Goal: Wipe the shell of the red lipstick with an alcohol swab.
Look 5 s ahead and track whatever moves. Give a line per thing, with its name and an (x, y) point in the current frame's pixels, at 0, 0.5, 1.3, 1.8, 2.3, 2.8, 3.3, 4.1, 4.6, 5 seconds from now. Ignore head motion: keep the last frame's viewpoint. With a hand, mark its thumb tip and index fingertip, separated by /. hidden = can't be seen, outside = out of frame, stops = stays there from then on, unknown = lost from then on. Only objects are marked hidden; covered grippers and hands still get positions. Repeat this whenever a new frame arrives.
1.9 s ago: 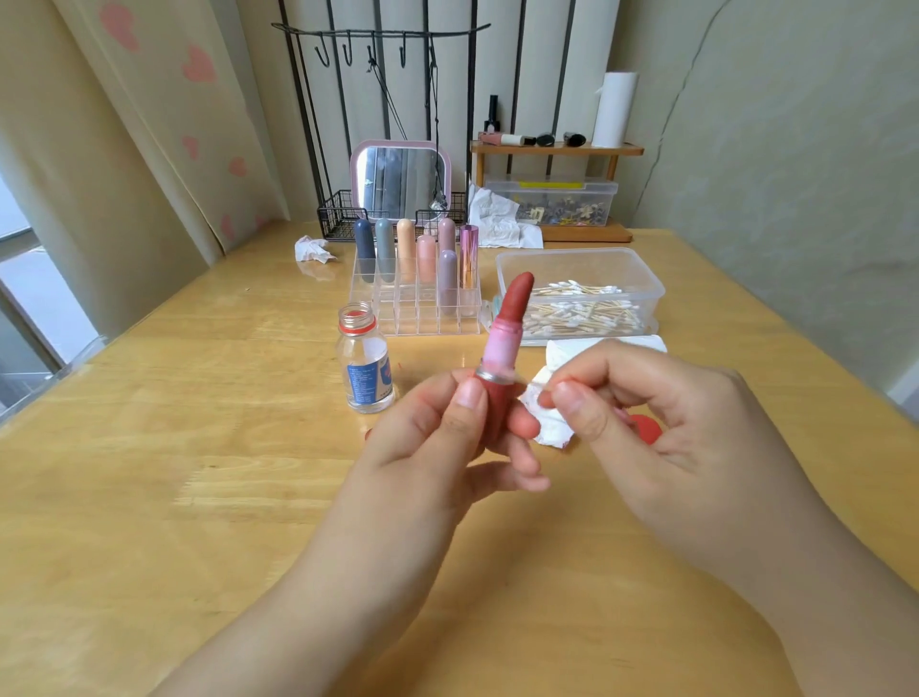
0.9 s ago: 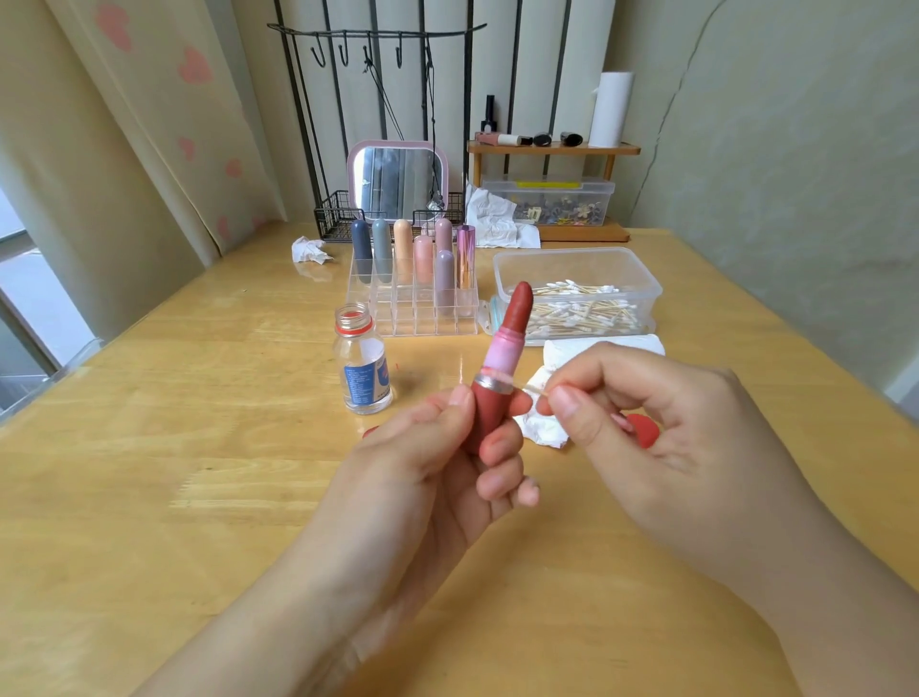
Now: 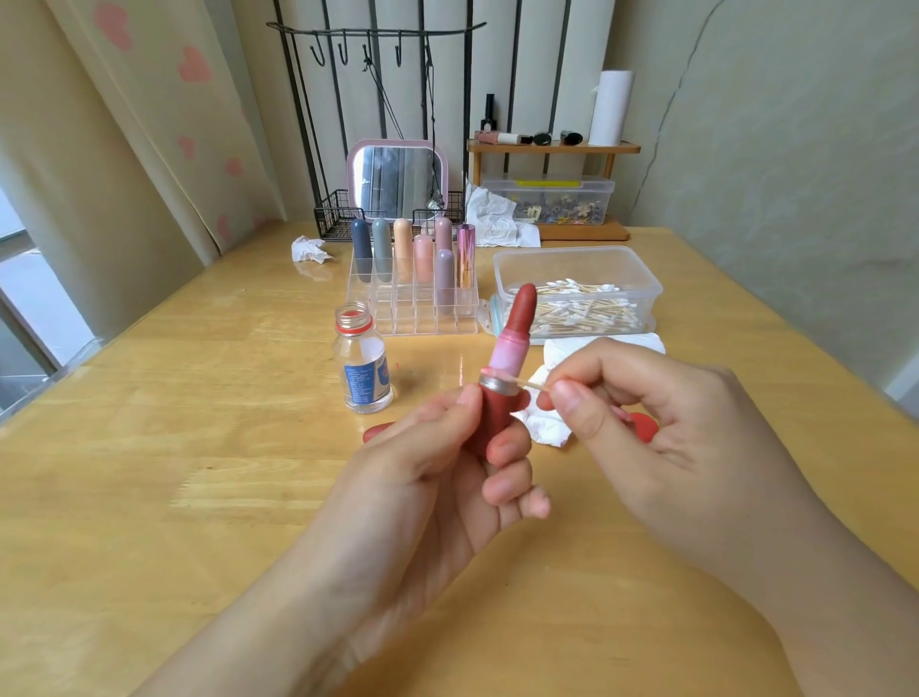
pink-stained cotton swab: (540, 388) (555, 367) (554, 370) (549, 384) (541, 390) (550, 390) (557, 389) (558, 373) (550, 370) (536, 391)
left hand: (504, 388)/(547, 400) (492, 387)/(551, 408) (520, 409)/(532, 401) (512, 388)/(550, 416) (491, 390)/(549, 411) (492, 387)/(545, 413) (480, 378)/(539, 412) (496, 385)/(540, 408) (533, 425)/(497, 409) (502, 403)/(503, 403)
right hand: (554, 388)/(546, 420) (571, 375)/(562, 408) (569, 374)/(560, 409) (564, 384)/(556, 417) (559, 384)/(546, 418) (568, 387)/(559, 423) (560, 386)/(563, 425) (569, 379)/(560, 412) (562, 382)/(559, 415) (550, 393)/(553, 424)

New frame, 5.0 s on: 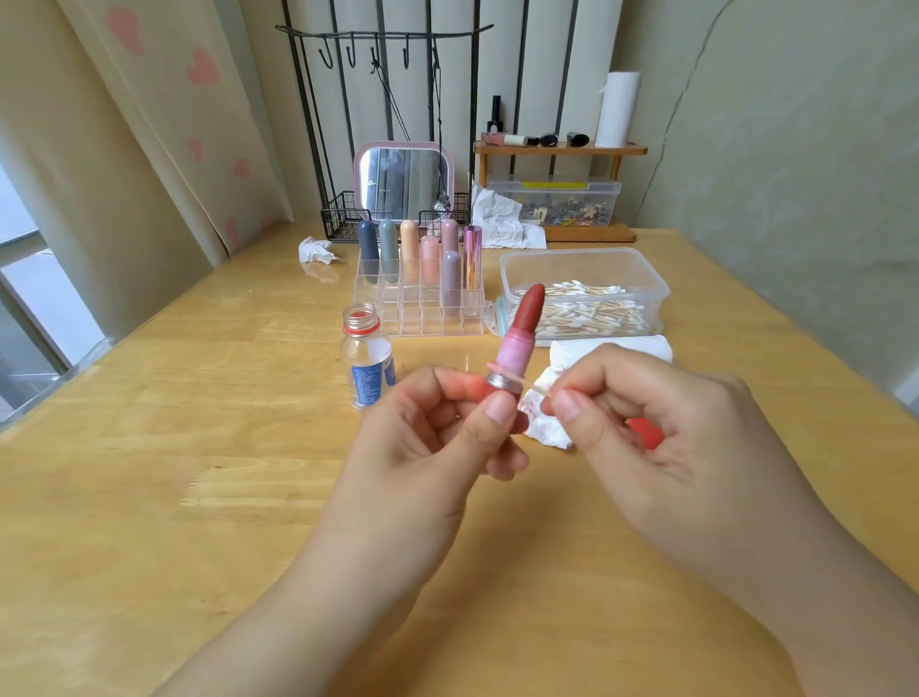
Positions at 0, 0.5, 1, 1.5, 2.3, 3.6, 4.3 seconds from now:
pink-stained cotton swab: (544, 392) (561, 368) (556, 383) (549, 399) (554, 398) (563, 395) (555, 401)
left hand: (510, 404)/(511, 404) (511, 397)/(539, 402) (522, 401)/(523, 415) (524, 393)/(538, 388) (526, 394)/(555, 415) (504, 384)/(568, 409) (527, 419)/(509, 402)
right hand: (559, 394)/(561, 426) (573, 375)/(565, 407) (569, 386)/(564, 422) (564, 395)/(563, 431) (570, 396)/(569, 434) (577, 395)/(571, 433) (563, 409)/(563, 430)

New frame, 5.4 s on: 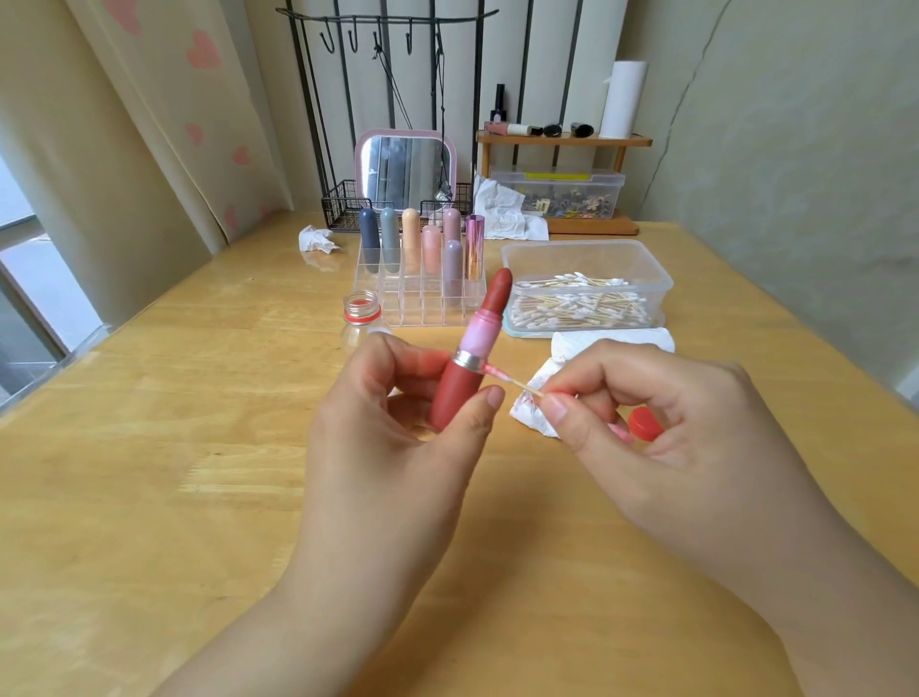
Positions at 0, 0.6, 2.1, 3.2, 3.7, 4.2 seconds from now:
red lipstick: (472, 351) (504, 376) (446, 328) (449, 401) stops
pink-stained cotton swab: (537, 394) (534, 401) (563, 370) (533, 440) (534, 437) (546, 402)
red lipstick cap: (386, 419) (386, 419) (386, 419) (386, 419) (388, 409) (384, 386)
left hand: (509, 393)/(467, 361) (485, 398)/(465, 395) (468, 353)/(471, 361) (433, 420)/(431, 375) (388, 399)/(401, 385) (457, 378)/(471, 429)
right hand: (540, 410)/(546, 432) (540, 420)/(563, 450) (566, 376)/(568, 402) (532, 436)/(539, 459) (531, 434)/(539, 456) (529, 413)/(527, 407)

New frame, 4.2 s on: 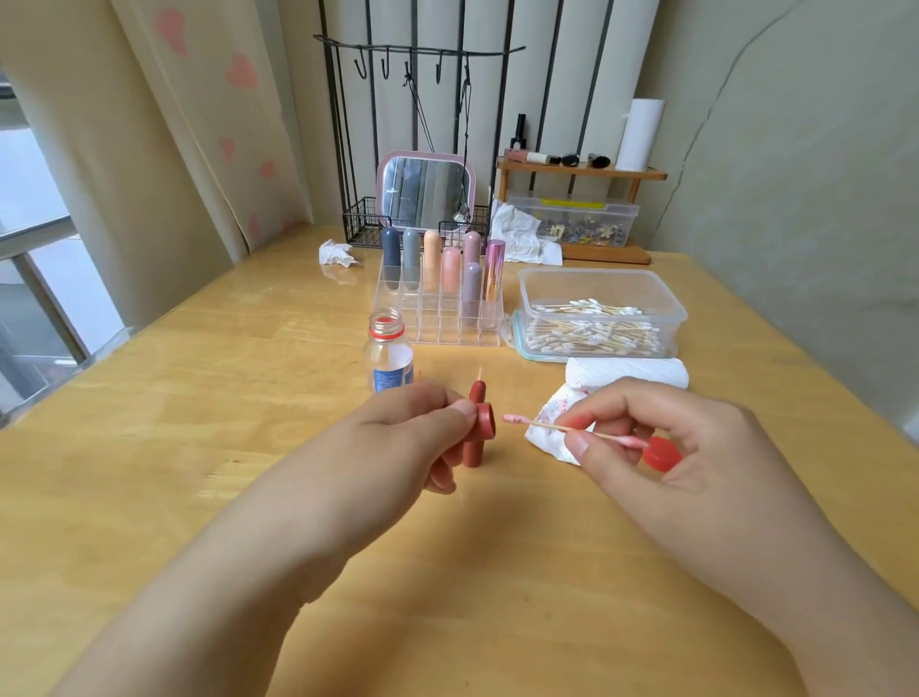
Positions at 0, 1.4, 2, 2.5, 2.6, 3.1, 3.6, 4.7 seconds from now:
pink-stained cotton swab: (572, 430) (544, 477) (546, 469) (550, 454) (540, 468) (527, 481) (540, 455) (535, 430)
red lipstick cap: (478, 423) (491, 453) (485, 464) (485, 458) (478, 450) (474, 449) (478, 452) (455, 410)
left hand: (485, 402)/(499, 453) (498, 428)/(512, 476) (486, 443)/(505, 483) (481, 436)/(497, 481) (477, 430)/(488, 476) (476, 406)/(489, 460) (494, 403)/(490, 458) (458, 366)/(470, 422)
right hand: (553, 440)/(554, 434) (550, 478)/(552, 495) (550, 469)/(550, 485) (555, 457)/(548, 470) (543, 473)/(535, 483) (530, 482)/(526, 497) (549, 449)/(544, 466) (540, 436)/(545, 466)

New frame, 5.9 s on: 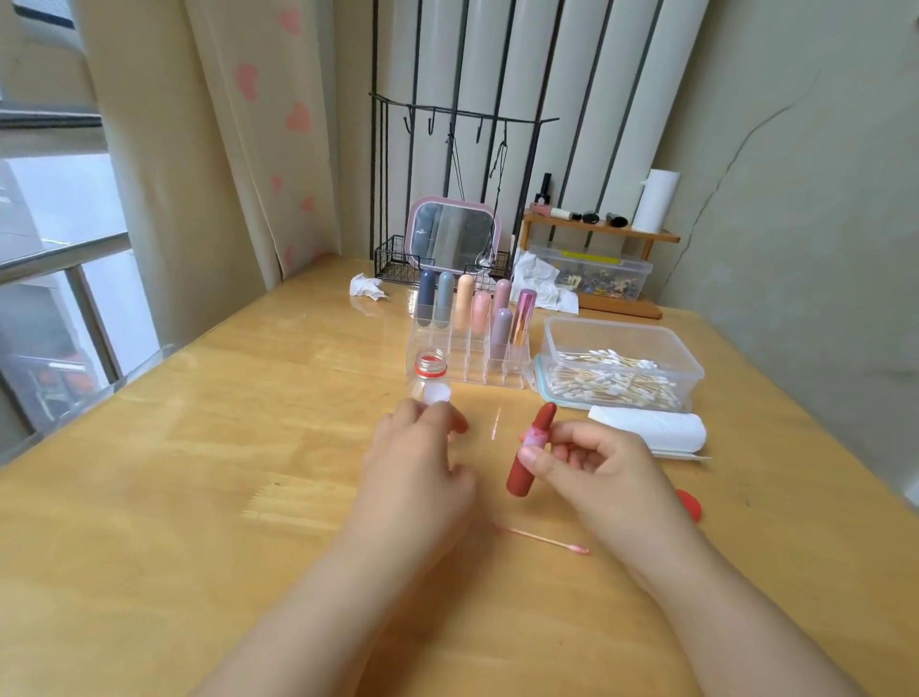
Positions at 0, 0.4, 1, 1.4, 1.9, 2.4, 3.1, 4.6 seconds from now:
red lipstick: (530, 451) (586, 427) (638, 446) (630, 446) (622, 446) (483, 376) (463, 383) (555, 297)
red lipstick cap: (457, 421) hidden hidden hidden hidden (460, 485) hidden (582, 262)
left hand: (459, 453)/(468, 414) (584, 471)/(557, 455) (601, 484)/(624, 492) (604, 468)/(608, 487) (598, 462)/(607, 485) (483, 386)/(491, 399) (475, 391)/(473, 400) (476, 287)/(470, 292)
right hand: (515, 452)/(517, 453) (569, 425)/(558, 434) (615, 422)/(577, 440) (600, 421)/(574, 448) (596, 418)/(562, 437) (529, 444)/(520, 422) (505, 408)/(503, 402) (560, 279)/(564, 267)

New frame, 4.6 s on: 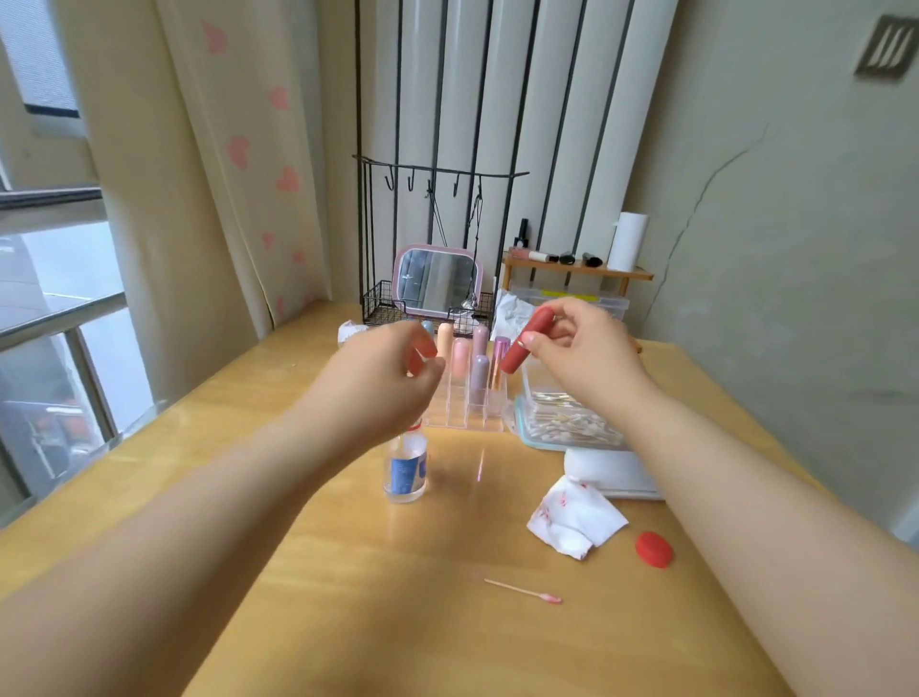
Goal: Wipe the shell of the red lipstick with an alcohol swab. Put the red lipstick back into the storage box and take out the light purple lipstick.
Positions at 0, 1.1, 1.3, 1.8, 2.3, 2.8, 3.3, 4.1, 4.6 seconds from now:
light purple lipstick: (478, 387) (478, 387) (478, 387) (507, 382) (514, 507) (487, 490) (486, 464) (531, 494) (557, 495)
light purple lipstick cap: (481, 364) (481, 364) (481, 364) (527, 359) (556, 484) (588, 479) (527, 546) (564, 556) (564, 556)
left hand: (442, 349)/(437, 352) (460, 349)/(456, 357) (460, 346)/(458, 351) (500, 387)/(491, 354) (530, 521)/(529, 526) (492, 508)/(490, 521) (487, 475)/(504, 484) (537, 493)/(563, 523) (568, 513)/(564, 529)
right hand: (524, 333)/(528, 322) (468, 333)/(476, 336) (469, 353)/(486, 358) (522, 346)/(525, 358) (533, 483)/(543, 484) (576, 474)/(574, 465) (511, 532)/(514, 505) (560, 467)/(543, 445) (576, 481)/(541, 469)

